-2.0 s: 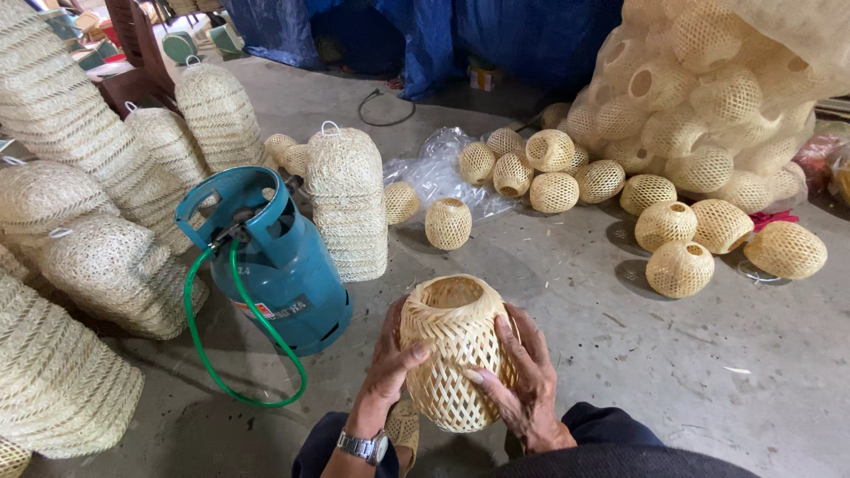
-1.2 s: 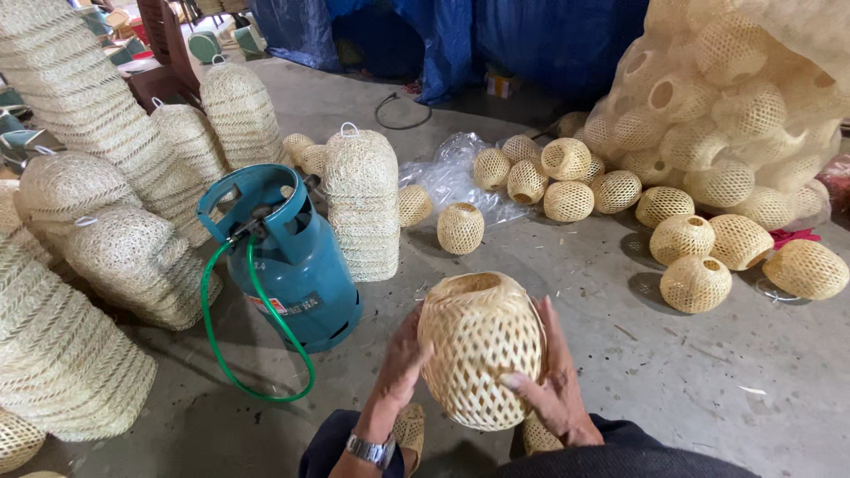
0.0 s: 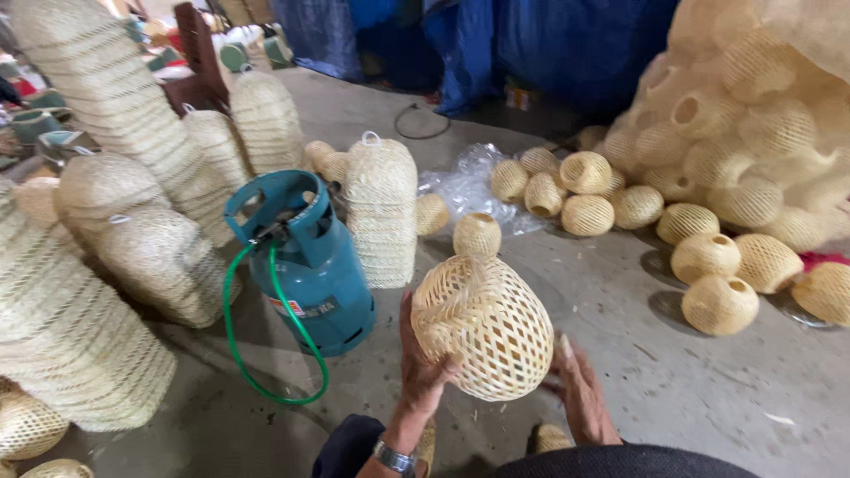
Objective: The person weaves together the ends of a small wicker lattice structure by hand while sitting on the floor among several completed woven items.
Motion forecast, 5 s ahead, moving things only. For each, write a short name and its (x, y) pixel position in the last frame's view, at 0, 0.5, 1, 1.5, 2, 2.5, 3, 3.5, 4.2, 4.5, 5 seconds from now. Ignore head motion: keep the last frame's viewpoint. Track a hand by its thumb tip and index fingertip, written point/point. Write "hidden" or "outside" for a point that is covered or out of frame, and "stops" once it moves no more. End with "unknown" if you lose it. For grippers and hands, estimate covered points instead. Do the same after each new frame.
round woven bamboo basket: (482, 328) (498, 314) (561, 316) (561, 314) (550, 305) (553, 294) (512, 269) (522, 282) (497, 266) stops
left hand: (456, 357)/(409, 291) (485, 368)/(416, 302) (519, 333)/(521, 295) (522, 338)/(525, 321) (526, 346)/(529, 323) (533, 357)/(533, 337) (511, 355)/(510, 345) (496, 347)/(501, 328) (516, 372)/(516, 352) (512, 374)/(512, 356) (506, 370)/(507, 357)
right hand: (566, 341)/(553, 339) (566, 348)/(550, 323) (640, 340)/(618, 309) (667, 337)/(669, 312) (558, 394)/(575, 363) (553, 389)/(577, 361) (548, 389)/(557, 366) (542, 382)/(550, 366) (545, 373)/(548, 366) (546, 365)/(545, 365) (543, 367)/(538, 364)

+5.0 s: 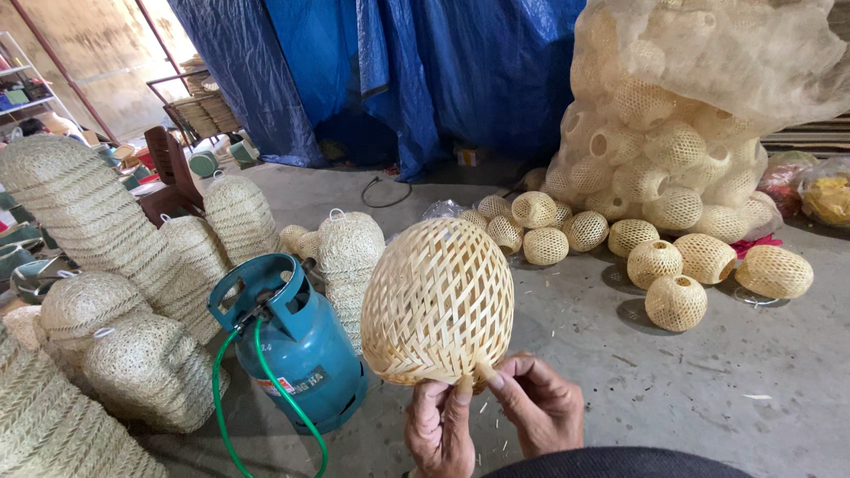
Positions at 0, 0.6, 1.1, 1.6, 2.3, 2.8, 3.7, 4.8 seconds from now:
round woven bamboo basket: (437, 303) (428, 299) (432, 301) (425, 301) (417, 304) (432, 310) (427, 313) (455, 341)
left hand: (461, 389)/(461, 377) (458, 388)/(456, 373) (447, 377)/(449, 372) (445, 377)/(446, 364) (439, 374)/(439, 361) (443, 373)/(437, 351) (462, 387)/(448, 353) (441, 381)/(449, 352)
right hand: (495, 380)/(492, 378) (499, 386)/(496, 385) (483, 389)/(486, 394) (482, 378)/(486, 386) (485, 374)/(482, 373) (484, 372)/(473, 363) (500, 357)/(497, 347) (528, 370)/(524, 361)

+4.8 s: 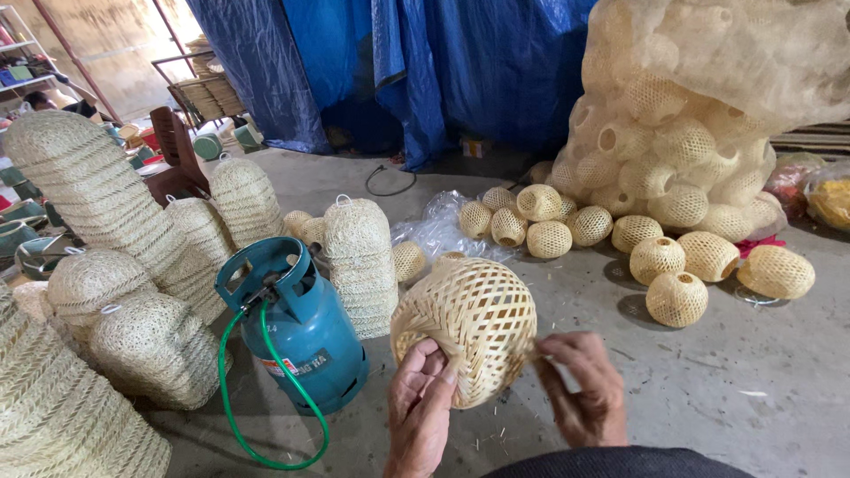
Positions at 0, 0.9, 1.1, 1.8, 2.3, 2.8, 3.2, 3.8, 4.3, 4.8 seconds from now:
round woven bamboo basket: (464, 329) (450, 319) (451, 318) (449, 317) (456, 314) (454, 317) (458, 321) (467, 317) (475, 314) (480, 312)
left hand: (449, 368)/(457, 340) (468, 380)/(461, 341) (463, 376)/(456, 342) (462, 377)/(451, 344) (459, 379)/(451, 342) (464, 391)/(451, 343) (466, 389)/(453, 337) (478, 390)/(463, 341) (486, 392)/(471, 346) (490, 390)/(474, 345)
right hand: (535, 361)/(531, 351) (491, 352)/(498, 351) (483, 362)/(488, 347) (488, 395)/(477, 362) (486, 394)/(481, 372) (506, 378)/(506, 346) (508, 379)/(505, 352) (505, 379)/(511, 356) (503, 385)/(518, 356) (509, 387)/(523, 359)

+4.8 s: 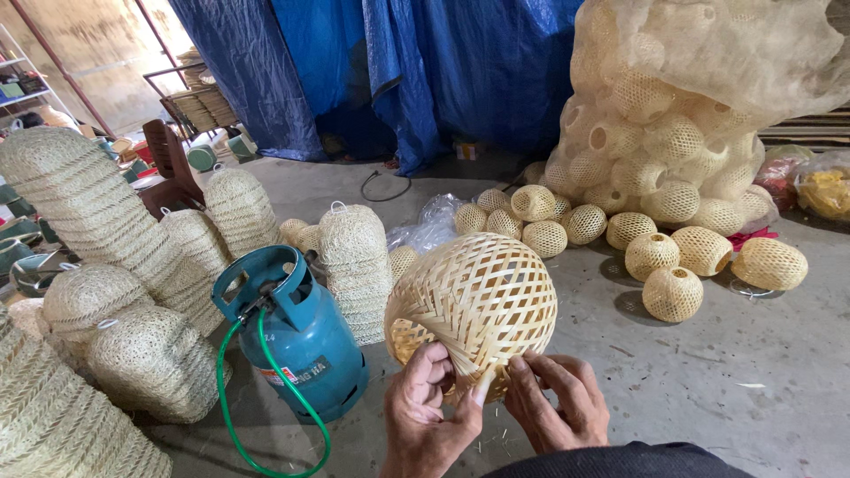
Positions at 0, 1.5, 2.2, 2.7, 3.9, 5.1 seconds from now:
round woven bamboo basket: (470, 313) (428, 302) (450, 312) (445, 310) (457, 312) (466, 315)
left hand: (483, 390)/(466, 346) (484, 380)/(468, 348) (460, 383)/(449, 341) (465, 384)/(453, 344) (477, 386)/(463, 345) (472, 382)/(472, 345)
right hand: (502, 387)/(514, 358) (490, 381)/(494, 349) (513, 367)/(515, 342) (505, 379)/(507, 348) (507, 375)/(512, 352) (518, 383)/(520, 350)

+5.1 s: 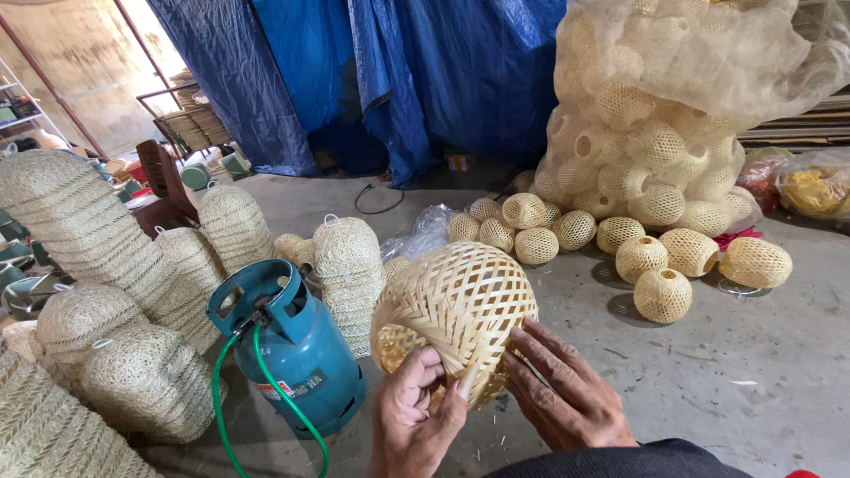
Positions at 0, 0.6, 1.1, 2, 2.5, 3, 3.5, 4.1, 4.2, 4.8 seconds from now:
left hand: (462, 385)/(462, 349) (456, 378)/(461, 353) (466, 392)/(467, 349) (472, 389)/(458, 366) (474, 390)/(457, 362) (464, 392)/(458, 356) (466, 390)/(461, 361) (473, 385)/(462, 359) (471, 385)/(463, 355) (455, 375)/(447, 346)
right hand: (507, 384)/(507, 352) (511, 387)/(506, 352) (503, 388)/(504, 359) (498, 387)/(502, 360) (496, 394)/(498, 365) (498, 393)/(502, 363) (501, 390)/(494, 368) (506, 398)/(500, 371) (502, 400)/(497, 370) (501, 379)/(497, 347)

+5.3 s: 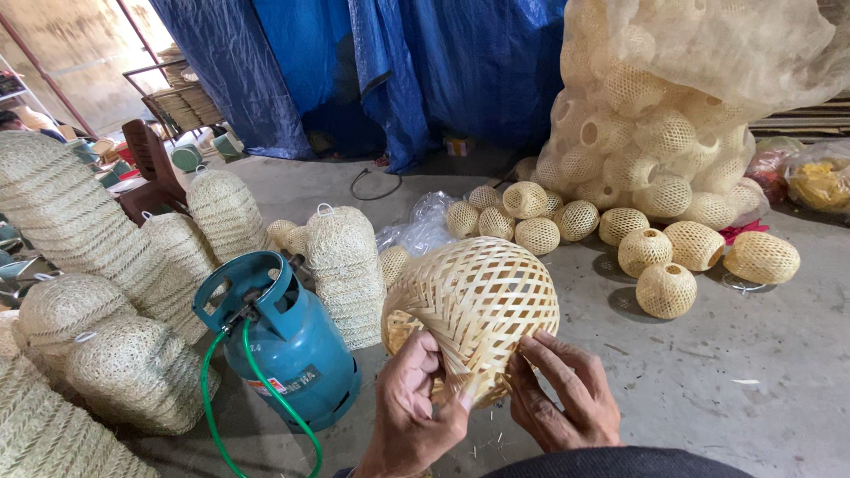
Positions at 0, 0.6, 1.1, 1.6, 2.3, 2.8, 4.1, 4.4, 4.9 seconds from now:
round woven bamboo basket: (470, 319) (477, 315) (470, 308) (465, 303) (456, 302) (455, 302) (453, 303) stops
left hand: (473, 380)/(464, 344) (473, 381)/(466, 334) (465, 380)/(465, 336) (464, 394)/(464, 344) (475, 381)/(464, 342) (471, 382)/(463, 333) (469, 387)/(454, 326) (461, 390)/(450, 331) (463, 377)/(447, 325)
right hand: (513, 380)/(512, 360) (511, 372)/(513, 356) (500, 382)/(507, 362) (496, 386)/(494, 370) (498, 389)/(490, 360) (503, 384)/(488, 361) (489, 381)/(478, 363) (485, 379)/(475, 361) (482, 378)/(471, 359)

